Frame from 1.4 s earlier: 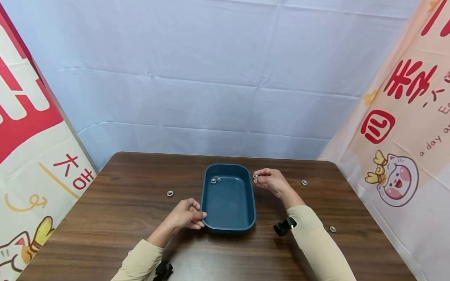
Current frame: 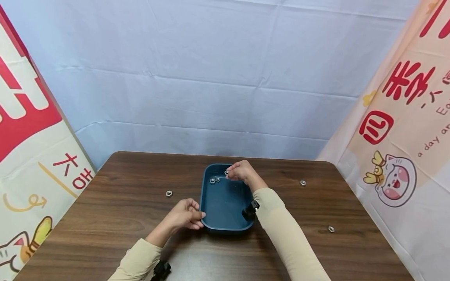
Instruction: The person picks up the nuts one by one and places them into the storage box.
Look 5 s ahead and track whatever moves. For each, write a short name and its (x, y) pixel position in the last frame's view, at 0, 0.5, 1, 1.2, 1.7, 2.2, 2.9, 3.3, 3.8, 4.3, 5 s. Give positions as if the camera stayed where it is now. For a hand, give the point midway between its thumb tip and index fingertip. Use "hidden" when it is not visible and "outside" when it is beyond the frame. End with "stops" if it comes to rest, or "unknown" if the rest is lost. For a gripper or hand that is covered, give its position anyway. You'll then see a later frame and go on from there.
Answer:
small silver hex nut: (226, 173) (224, 178) (223, 181) (223, 180) hidden hidden (223, 180) stops
right hand: (232, 174) (230, 179) (231, 182) (231, 181) (227, 180) (226, 183) (235, 184) (243, 184) (258, 185) (272, 190) (289, 192)

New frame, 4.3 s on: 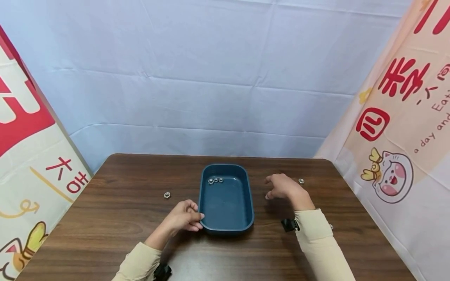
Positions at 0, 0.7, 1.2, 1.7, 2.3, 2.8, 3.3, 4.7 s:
silver hex nut: (302, 181) (302, 181) (302, 181) (302, 181) (301, 181) (300, 181) (296, 184) (284, 187)
right hand: (270, 189) (288, 191) (298, 191) (301, 183) (306, 180) (303, 182) (301, 186) (290, 186)

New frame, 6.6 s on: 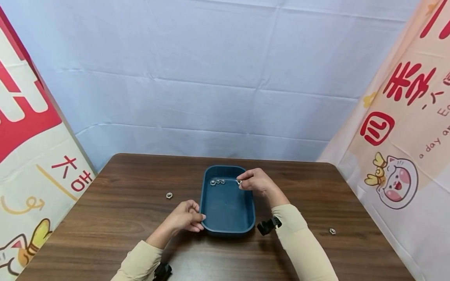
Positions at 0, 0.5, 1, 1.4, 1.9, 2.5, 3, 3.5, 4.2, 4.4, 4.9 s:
silver hex nut: (240, 183) (227, 178) (219, 179) (215, 183) (212, 190) stops
right hand: (244, 182) (232, 179) (225, 180) (222, 184) (221, 189) (221, 189) (224, 186) (227, 188) (242, 197) (247, 197) (263, 203)

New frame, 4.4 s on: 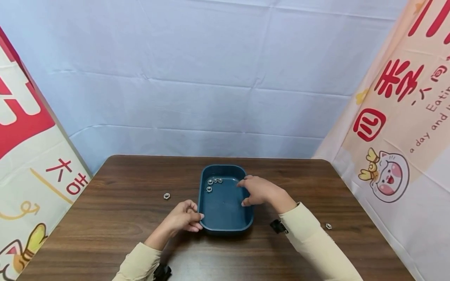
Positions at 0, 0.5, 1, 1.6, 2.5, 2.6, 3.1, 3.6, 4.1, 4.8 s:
silver hex nut: (328, 226) hidden hidden hidden hidden hidden hidden (322, 224) (318, 224) (319, 210)
right hand: (244, 195) (260, 201) (272, 208) (286, 210) (306, 211) (307, 212) (328, 216) (327, 222) (322, 224) (322, 209)

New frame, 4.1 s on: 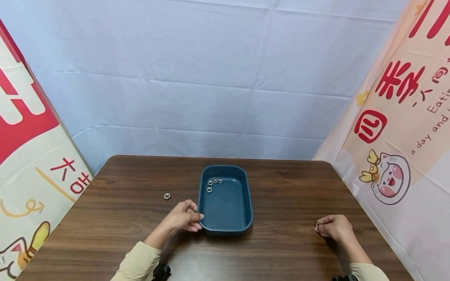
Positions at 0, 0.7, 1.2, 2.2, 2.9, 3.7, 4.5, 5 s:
silver hex nut: (318, 226) (318, 211) (305, 204) (273, 190) (254, 181) (235, 170) (222, 181) (218, 185)
right hand: (321, 226) (321, 211) (307, 204) (276, 191) (259, 182) (240, 171) (227, 180) (223, 185)

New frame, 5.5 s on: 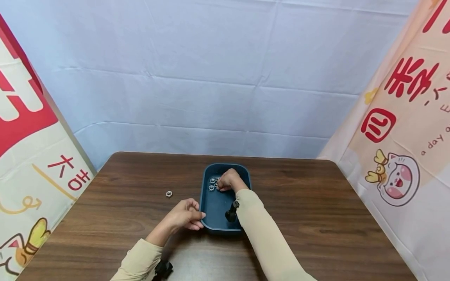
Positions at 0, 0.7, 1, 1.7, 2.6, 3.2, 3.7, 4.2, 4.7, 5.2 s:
left hand: (208, 213) (208, 212) (208, 210) (210, 210) (209, 212) (209, 212) (207, 211) (202, 208) (193, 203) (185, 199)
right hand: (224, 185) (220, 183) (221, 184) (233, 194) (257, 199) (259, 201) (256, 208) stops

